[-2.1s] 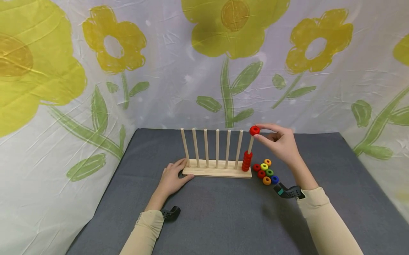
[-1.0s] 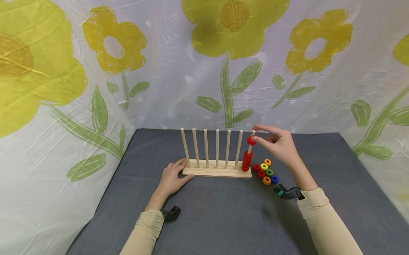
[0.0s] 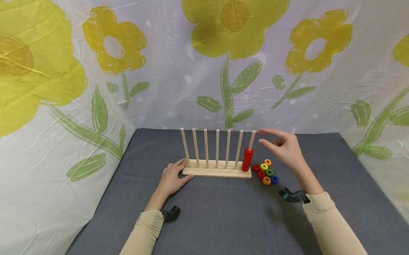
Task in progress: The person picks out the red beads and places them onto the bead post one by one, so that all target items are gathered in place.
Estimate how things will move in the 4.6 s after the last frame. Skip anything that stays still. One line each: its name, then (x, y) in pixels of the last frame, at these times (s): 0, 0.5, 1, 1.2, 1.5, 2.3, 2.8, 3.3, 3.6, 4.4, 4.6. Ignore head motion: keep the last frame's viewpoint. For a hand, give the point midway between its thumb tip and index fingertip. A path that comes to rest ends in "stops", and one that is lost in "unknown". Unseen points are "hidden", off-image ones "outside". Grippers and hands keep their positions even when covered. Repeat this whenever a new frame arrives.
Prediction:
red bead: (256, 168) (256, 168) (256, 168) (256, 168) (256, 168) (256, 168) (256, 167) (257, 166) (259, 161) (262, 155) (262, 154)
right hand: (253, 136) (259, 143) (261, 151) (260, 153) (260, 154) (251, 163) (250, 165) (250, 165) (252, 161) (254, 155) (254, 154)

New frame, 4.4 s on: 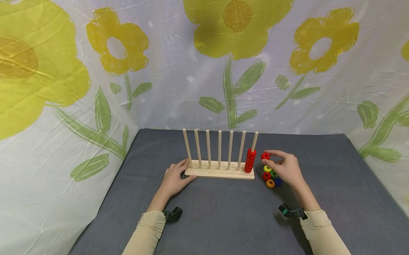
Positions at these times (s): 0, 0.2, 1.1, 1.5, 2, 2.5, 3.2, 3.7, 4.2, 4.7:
red bead: (265, 157) (265, 156) (264, 150) (263, 145) (262, 139) (263, 135) (259, 130) (257, 132) stops
right hand: (257, 156) (257, 155) (256, 149) (255, 145) (255, 139) (256, 134) (252, 131) (249, 132) stops

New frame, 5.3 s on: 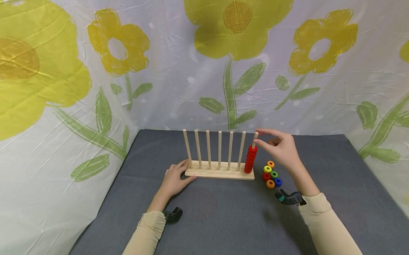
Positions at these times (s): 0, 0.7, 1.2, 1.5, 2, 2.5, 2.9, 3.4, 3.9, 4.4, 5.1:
right hand: (249, 136) (258, 144) (265, 156) (268, 163) (272, 168) (264, 174) (263, 174) stops

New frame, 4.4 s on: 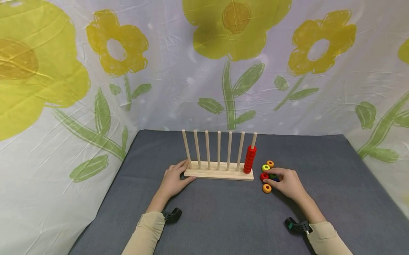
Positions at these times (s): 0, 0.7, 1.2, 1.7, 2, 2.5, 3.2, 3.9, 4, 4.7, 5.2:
red bead: (264, 176) (266, 175) (267, 173) (265, 170) (266, 169) (265, 165) (265, 155) (263, 148) (263, 147) (263, 141) (263, 138)
right hand: (259, 176) (259, 175) (260, 173) (259, 170) (259, 169) (258, 165) (258, 155) (256, 148) (256, 147) (256, 141) (257, 138)

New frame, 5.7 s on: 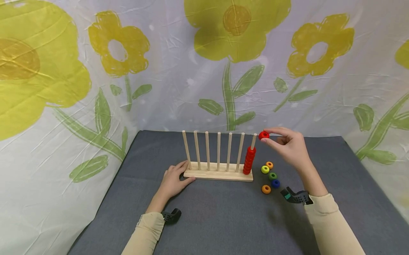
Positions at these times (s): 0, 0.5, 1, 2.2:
red bead: (264, 135) (260, 132) (258, 132) (255, 137)
right hand: (257, 136) (254, 133) (251, 133) (248, 137)

